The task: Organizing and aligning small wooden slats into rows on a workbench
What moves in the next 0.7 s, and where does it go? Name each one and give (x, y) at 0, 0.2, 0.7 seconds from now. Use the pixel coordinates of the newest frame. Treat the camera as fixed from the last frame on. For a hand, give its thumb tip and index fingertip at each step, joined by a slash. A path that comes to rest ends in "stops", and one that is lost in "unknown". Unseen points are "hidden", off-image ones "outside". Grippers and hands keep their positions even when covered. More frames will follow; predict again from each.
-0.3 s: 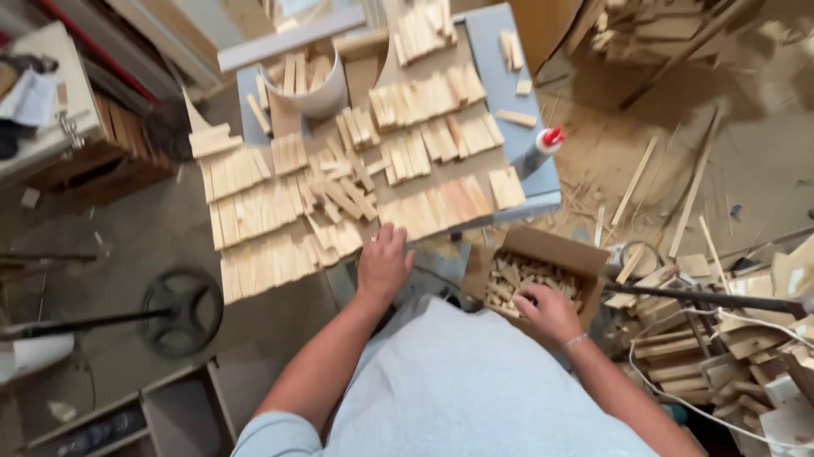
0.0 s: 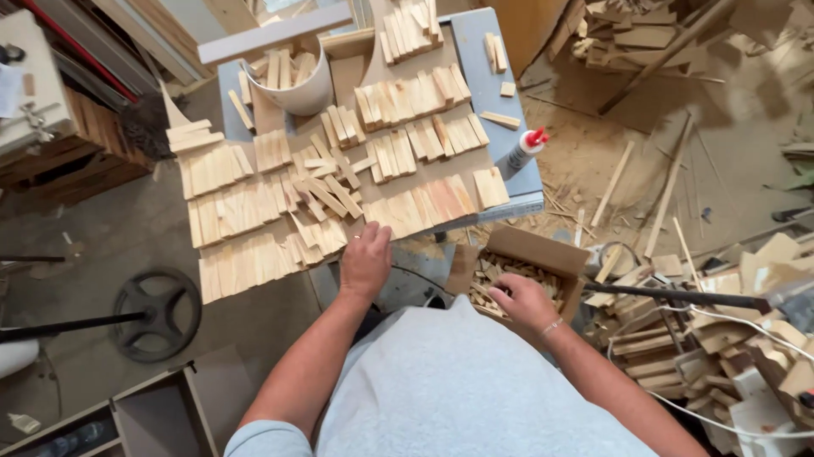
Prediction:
right hand: (488, 290)/(491, 289) (483, 286)/(484, 283) (460, 281)/(459, 262)

